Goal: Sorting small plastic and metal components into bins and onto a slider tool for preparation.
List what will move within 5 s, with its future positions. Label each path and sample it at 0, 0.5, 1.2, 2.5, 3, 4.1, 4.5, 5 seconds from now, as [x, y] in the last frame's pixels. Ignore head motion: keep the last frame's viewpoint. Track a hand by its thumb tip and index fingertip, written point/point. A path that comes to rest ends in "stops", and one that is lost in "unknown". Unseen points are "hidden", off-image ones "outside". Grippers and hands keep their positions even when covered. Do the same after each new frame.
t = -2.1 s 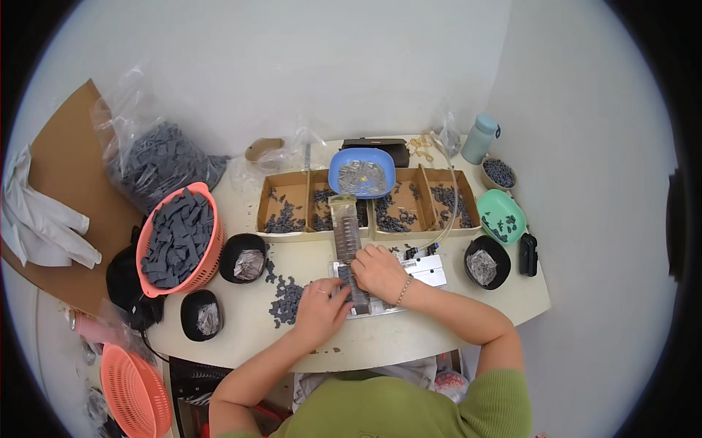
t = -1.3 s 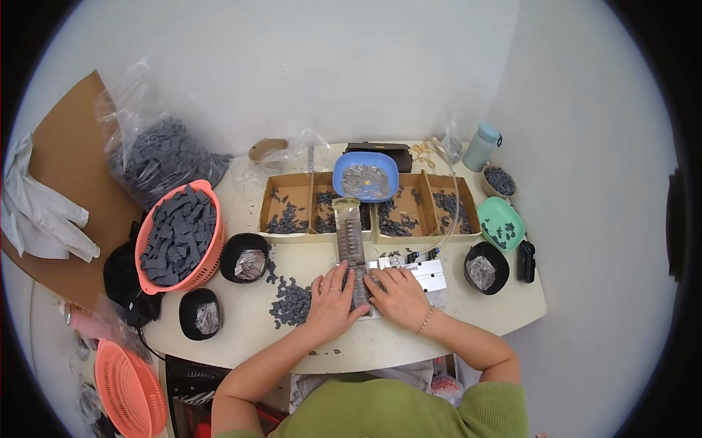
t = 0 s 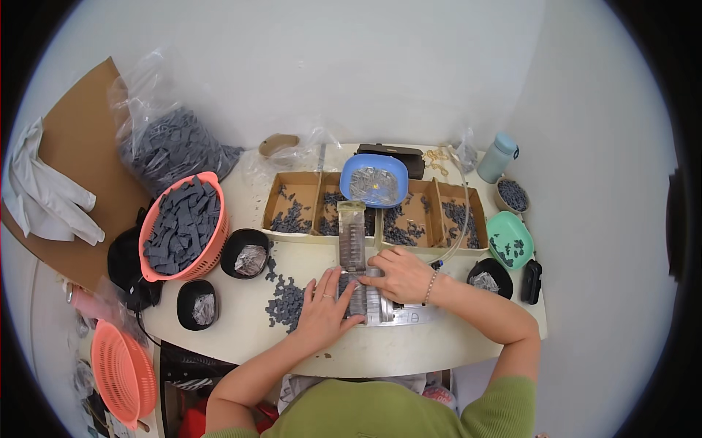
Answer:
hinged metal jig lid: [352, 235] [352, 235] [352, 235] [352, 236] [351, 243] [350, 296] [356, 234] [354, 235]
left hand: [360, 319]/[349, 283] [360, 324]/[354, 292] [360, 332]/[355, 297] [358, 323]/[359, 293] [360, 325]/[358, 296] [319, 314]/[324, 298] [343, 322]/[345, 311] [329, 293]/[330, 290]
right hand: [380, 286]/[362, 278] [382, 269]/[362, 276] [381, 294]/[362, 284] [375, 218]/[380, 210] [361, 228]/[373, 198] [361, 336]/[350, 328] [364, 229]/[373, 199] [473, 210]/[472, 210]

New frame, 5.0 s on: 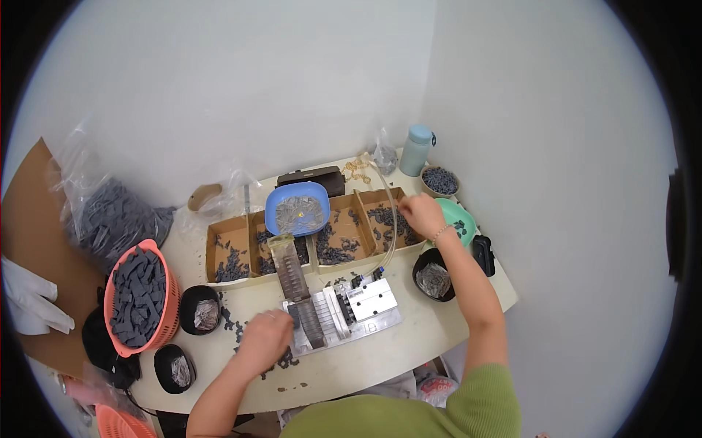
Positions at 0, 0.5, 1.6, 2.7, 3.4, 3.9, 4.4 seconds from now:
left hand: [284, 327]/[284, 324] [159, 259]/[150, 246] [231, 261]/[231, 260] [312, 358]/[308, 347] [300, 302]/[291, 280] [307, 298]/[301, 274] [285, 259]/[284, 256]
right hand: [401, 208]/[401, 208] [403, 223]/[404, 222] [355, 281]/[345, 273] [320, 338]/[312, 331] [330, 348]/[313, 337] [339, 343]/[324, 333] [357, 282]/[349, 273]

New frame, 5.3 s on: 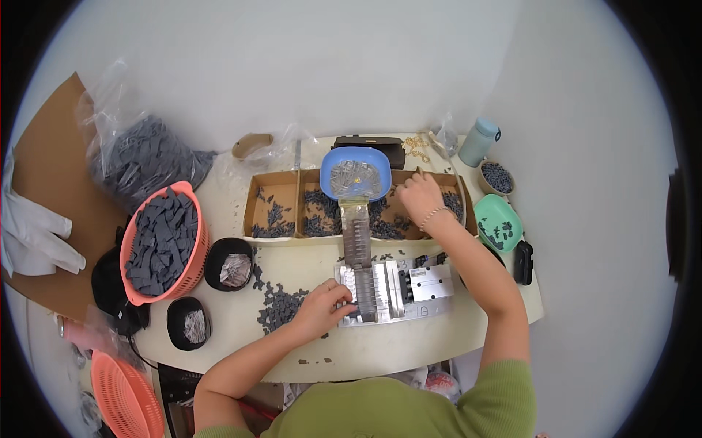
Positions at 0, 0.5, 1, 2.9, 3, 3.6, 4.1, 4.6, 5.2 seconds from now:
left hand: [352, 310]/[349, 302] [332, 324]/[332, 313] [302, 293]/[305, 291] [286, 293]/[287, 288] [286, 292]/[287, 289] [301, 288]/[303, 286] [328, 287]/[325, 282] [349, 284]/[344, 278] [346, 296]/[346, 281]
right hand: [406, 198]/[405, 197] [356, 304]/[356, 296] [322, 299]/[320, 296] [364, 297]/[355, 284] [362, 296]/[353, 283] [331, 290]/[329, 283] [357, 289]/[353, 284] [387, 283]/[373, 273] [476, 223]/[475, 219]

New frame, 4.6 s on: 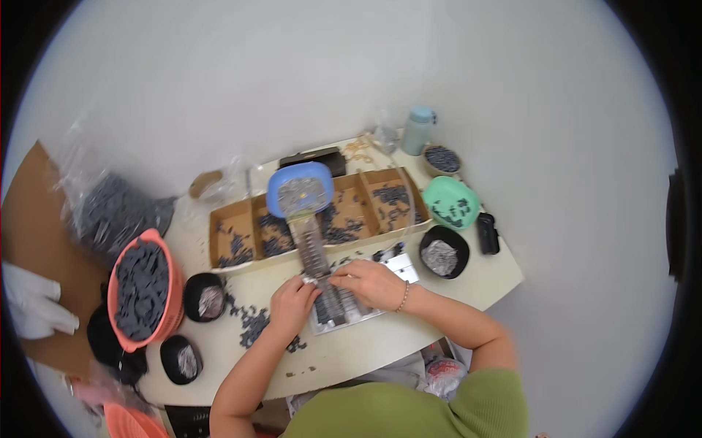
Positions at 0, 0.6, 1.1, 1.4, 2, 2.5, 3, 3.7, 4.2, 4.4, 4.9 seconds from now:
left hand: [318, 293]/[312, 288] [317, 305]/[314, 290] [312, 317]/[309, 298] [235, 336]/[224, 321] [189, 354]/[185, 352] [252, 334]/[249, 331] [337, 327]/[336, 317] [286, 324]/[266, 297] [213, 297]/[210, 296] [214, 297]/[210, 293] [203, 294]/[201, 291]
right hand: [352, 284]/[336, 278] [434, 208]/[433, 203] [433, 185]/[431, 181] [327, 288]/[325, 282] [328, 292]/[319, 282] [442, 258]/[443, 252] [444, 247]/[443, 246] [354, 320]/[342, 307] [331, 194]/[327, 191] [307, 190]/[303, 190] [307, 196]/[308, 195]

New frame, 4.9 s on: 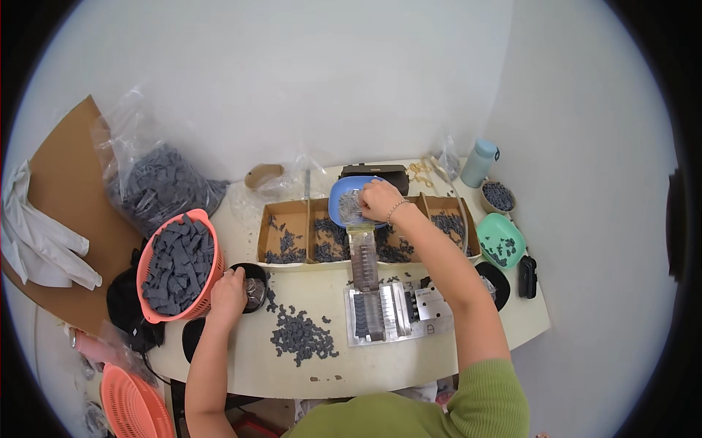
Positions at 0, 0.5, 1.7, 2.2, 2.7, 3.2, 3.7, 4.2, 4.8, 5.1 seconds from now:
hinged metal jig lid: [364, 258] [364, 258] [364, 258] [364, 258] [364, 258] [364, 258] [363, 257] [368, 310] [369, 314] [365, 273]
left hand: [242, 283]/[240, 279] [356, 322]/[364, 315] [368, 322]/[366, 298] [373, 335]/[368, 308] [364, 340]/[359, 313] [364, 341]/[359, 315] [366, 332]/[358, 303] [337, 343]/[335, 331] [331, 325]/[334, 314] [353, 341]/[357, 328]
right hand: [365, 208]/[366, 207] [380, 206]/[384, 205] [387, 311]/[378, 296] [385, 308]/[376, 291] [390, 329]/[378, 315] [380, 318]/[374, 312] [372, 221]/[379, 212] [381, 332]/[372, 322] [377, 355]/[365, 348] [380, 268]/[382, 249]

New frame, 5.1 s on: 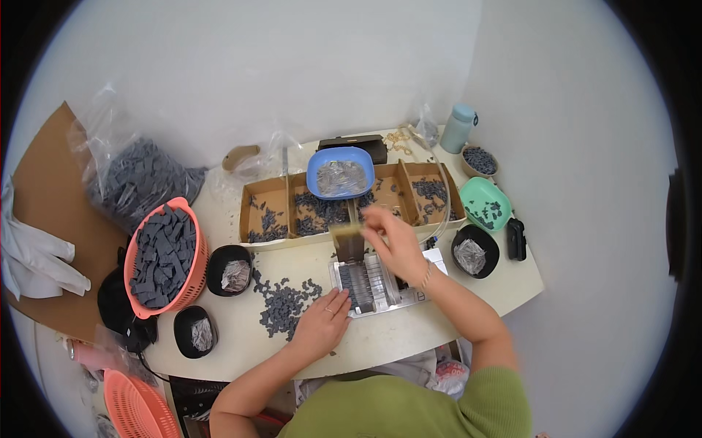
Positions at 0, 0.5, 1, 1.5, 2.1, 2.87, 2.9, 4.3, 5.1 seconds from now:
left hand: [344, 316]/[346, 301] [344, 317]/[343, 309] [320, 271]/[316, 267] [216, 218]/[212, 209] [281, 230]/[286, 221] [279, 215]/[280, 210] [284, 219]/[285, 213] [350, 324]/[354, 313] [318, 213]/[319, 212]
right hand: [362, 238]/[363, 218] [417, 192]/[414, 187] [426, 201]/[423, 197] [433, 210]/[430, 198] [433, 236]/[429, 224] [427, 245]/[423, 232] [427, 246]/[423, 233] [366, 294]/[360, 289] [372, 312]/[356, 303]

